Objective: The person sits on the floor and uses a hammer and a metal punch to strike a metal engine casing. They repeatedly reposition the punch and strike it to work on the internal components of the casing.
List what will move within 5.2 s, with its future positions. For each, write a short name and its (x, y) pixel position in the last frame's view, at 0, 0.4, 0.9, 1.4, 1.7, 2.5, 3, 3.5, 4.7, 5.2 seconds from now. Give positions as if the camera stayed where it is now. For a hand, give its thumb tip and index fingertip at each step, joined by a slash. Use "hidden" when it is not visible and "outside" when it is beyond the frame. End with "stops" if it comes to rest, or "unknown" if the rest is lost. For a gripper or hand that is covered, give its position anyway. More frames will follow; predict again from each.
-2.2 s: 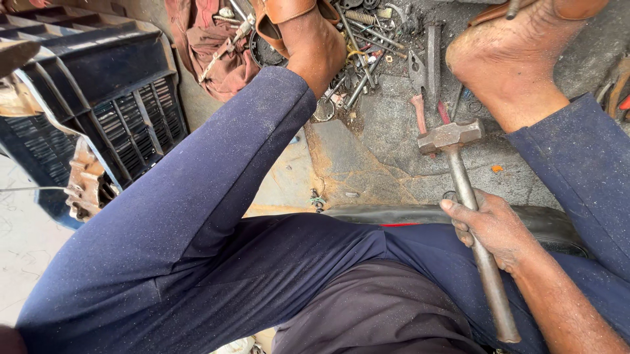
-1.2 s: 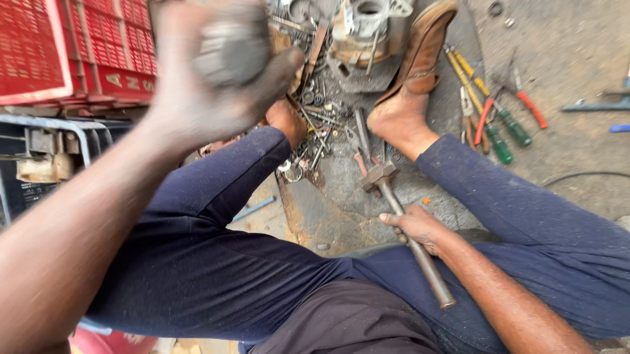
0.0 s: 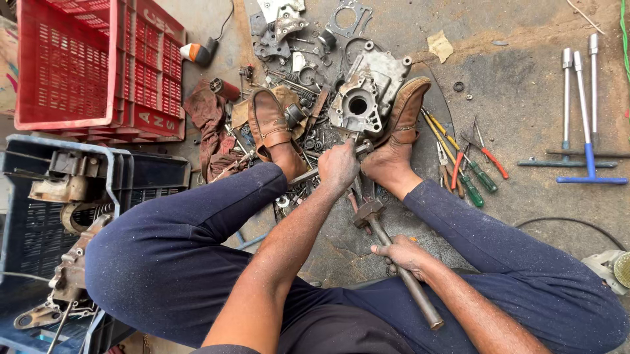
steel-handled sledge hammer: (386, 242) (386, 242) (386, 242) (388, 242) (389, 244) (388, 242) (390, 250) (388, 246) (391, 248) (468, 169)
long metal punch with mushroomed head: (330, 162) (337, 167) (334, 165) (336, 158) (323, 139) (293, 127) (320, 121) (346, 69) (383, 76) (383, 81)
left hand: (350, 158)/(349, 152) (355, 153)/(355, 145) (355, 152)/(355, 146) (355, 149)/(347, 151) (341, 132)/(335, 149) (297, 87)/(300, 109) (338, 83)/(334, 109) (374, 45)/(368, 59) (411, 78)/(390, 86) (410, 85)/(390, 89)
right hand: (372, 248)/(383, 256) (372, 247)/(383, 254) (373, 247)/(383, 254) (373, 248)/(384, 255) (373, 249)/(386, 256) (373, 244)/(379, 244) (375, 254)/(385, 245) (374, 252)/(388, 252) (375, 253)/(390, 254) (452, 194)/(451, 192)

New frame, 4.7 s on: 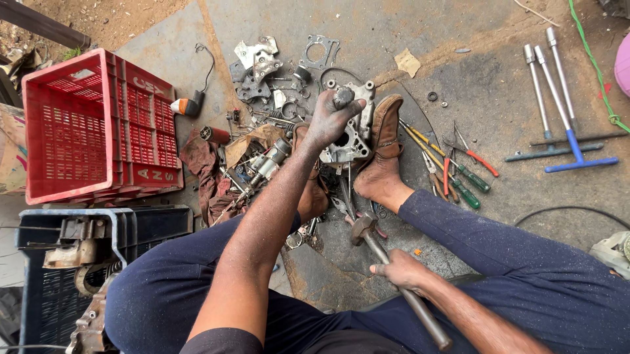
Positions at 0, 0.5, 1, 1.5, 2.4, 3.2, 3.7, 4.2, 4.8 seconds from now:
steel-handled sledge hammer: (386, 262) (419, 167) (429, 135) (387, 134) (547, 159) (428, 177) (423, 190) (408, 164) (408, 161)
long metal punch with mushroomed head: (341, 104) (342, 108) (337, 106) (330, 103) (342, 102) (317, 78) (303, 82) (316, 101) (326, 98)
left hand: (364, 102)/(348, 112) (365, 108)/(349, 113) (355, 105)/(344, 110) (344, 105)/(337, 107) (351, 109)/(344, 110) (337, 85)/(328, 87) (326, 87)/(312, 95) (335, 103)/(321, 112) (340, 102)/(335, 103)
right hand: (371, 269)/(387, 268) (409, 191)/(414, 191) (427, 148)/(431, 164) (375, 137)/(397, 151) (595, 115)/(538, 132) (431, 177)/(420, 199) (424, 191)/(417, 213) (406, 175)/(405, 191) (404, 169)/(410, 186)

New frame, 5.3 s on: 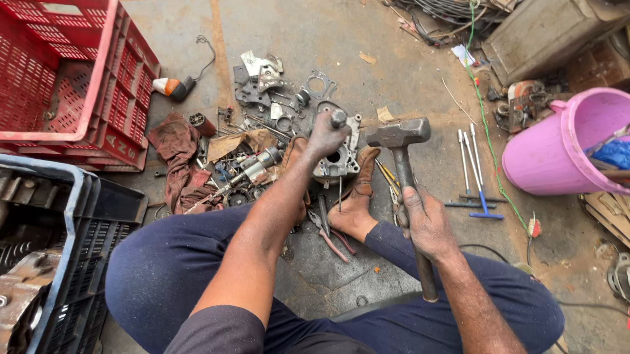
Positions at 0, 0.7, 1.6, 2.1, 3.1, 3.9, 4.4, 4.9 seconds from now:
steel-handled sledge hammer: (407, 182) (397, 168) (520, 151) (407, 166) (356, 236) (355, 237) (381, 226) (480, 195)
long metal punch with mushroomed head: (337, 122) (349, 132) (338, 119) (326, 116) (354, 156) (353, 158) (351, 146) (355, 144)
left hand: (345, 128)/(344, 128) (361, 134)/(366, 125) (345, 125)/(340, 126) (335, 124)/(332, 125) (364, 161)/(360, 157) (367, 158)/(359, 156) (366, 145)/(352, 146) (363, 143)/(354, 142)
right hand: (407, 189)/(400, 207) (394, 165)/(401, 175) (550, 146)/(513, 135) (407, 169)/(404, 189) (343, 247)/(354, 255) (340, 246)/(350, 253) (365, 237)/(374, 245) (435, 194)/(431, 195)

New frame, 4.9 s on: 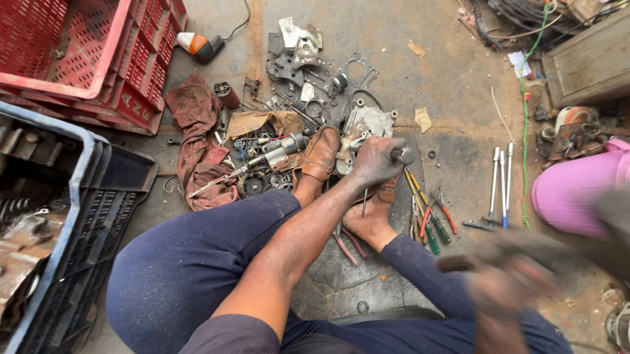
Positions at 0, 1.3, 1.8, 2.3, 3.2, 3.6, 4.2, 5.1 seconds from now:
steel-handled sledge hammer: (537, 258) (575, 233) (606, 259) (464, 210) (625, 260) (458, 203) (447, 187) (556, 244)
long metal punch with mushroomed head: (396, 155) (399, 149) (399, 143) (397, 142) (400, 135) (408, 146) (397, 142) (403, 142)
left hand: (405, 157)/(396, 153) (406, 156)/(402, 147) (408, 146)/(407, 138) (403, 148)/(411, 130) (411, 136)/(409, 130) (414, 150)/(411, 142) (413, 147)/(415, 128) (414, 141)/(406, 138)
right hand: (485, 242)/(476, 239) (569, 255)/(544, 249) (539, 244)/(520, 244) (463, 215)/(466, 236) (435, 183)/(441, 192) (454, 211)/(450, 229) (438, 196)/(444, 208) (595, 230)/(566, 227)

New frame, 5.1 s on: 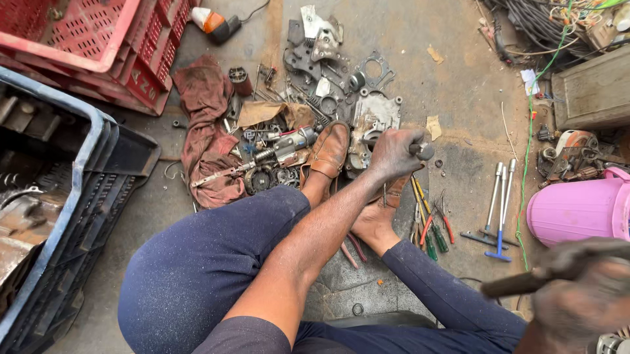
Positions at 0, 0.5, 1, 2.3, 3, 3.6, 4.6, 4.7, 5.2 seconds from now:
steel-handled sledge hammer: (561, 270) (486, 214) (441, 211) (360, 272) (343, 275) (344, 275) (329, 247) stops
long metal punch with mushroomed head: (413, 150) (410, 149) (406, 158) (421, 93) (388, 273) (366, 208) (362, 175) (357, 140) (345, 107)
left hand: (425, 151)/(417, 146) (425, 150)/(415, 144) (420, 165)/(423, 151) (432, 104)/(435, 96) (383, 311)/(394, 307) (367, 230)/(371, 224) (363, 199)/(355, 193) (365, 167)/(355, 164) (364, 139)/(352, 136)
right hand: (602, 261)/(572, 255) (478, 226)/(462, 236) (434, 217)/(426, 232) (342, 272)/(349, 276) (326, 269)/(331, 268) (328, 268)/(334, 270) (337, 252)/(339, 246) (355, 218)/(356, 217) (354, 147)/(376, 129)

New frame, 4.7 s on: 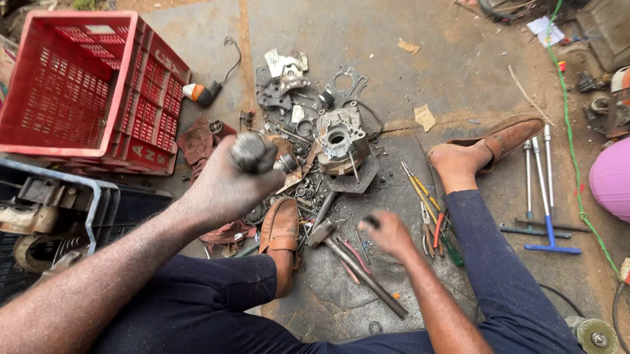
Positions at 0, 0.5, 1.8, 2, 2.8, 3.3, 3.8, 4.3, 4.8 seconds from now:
steel-handled sledge hammer: (346, 261) (346, 261) (339, 257) (337, 252) (357, 184) (352, 176) (397, 218) (373, 216) (373, 216)
long metal punch with mushroomed head: (252, 157) (227, 134) (216, 132) (206, 134) (197, 139) (188, 136) (179, 132) (176, 137) (170, 139)
aluminium engine casing with round bore: (342, 138) (337, 134) (323, 152) (323, 152) (323, 152) (323, 152) (323, 152) (307, 152) (313, 150)
left hand: (275, 179)/(252, 179) (266, 154)/(237, 156) (263, 147)/(232, 155) (257, 145)/(226, 153) (248, 142)/(213, 154) (239, 136)/(205, 148) (231, 134)/(199, 150) (227, 135)/(189, 151) (219, 140)/(186, 152)
right hand: (363, 226)/(367, 225) (345, 156)/(366, 132) (337, 265)/(339, 264) (338, 267)/(341, 264) (372, 203)/(376, 184) (377, 197)/(382, 176) (396, 221)/(405, 226) (335, 191)/(351, 168) (367, 180)/(378, 163)

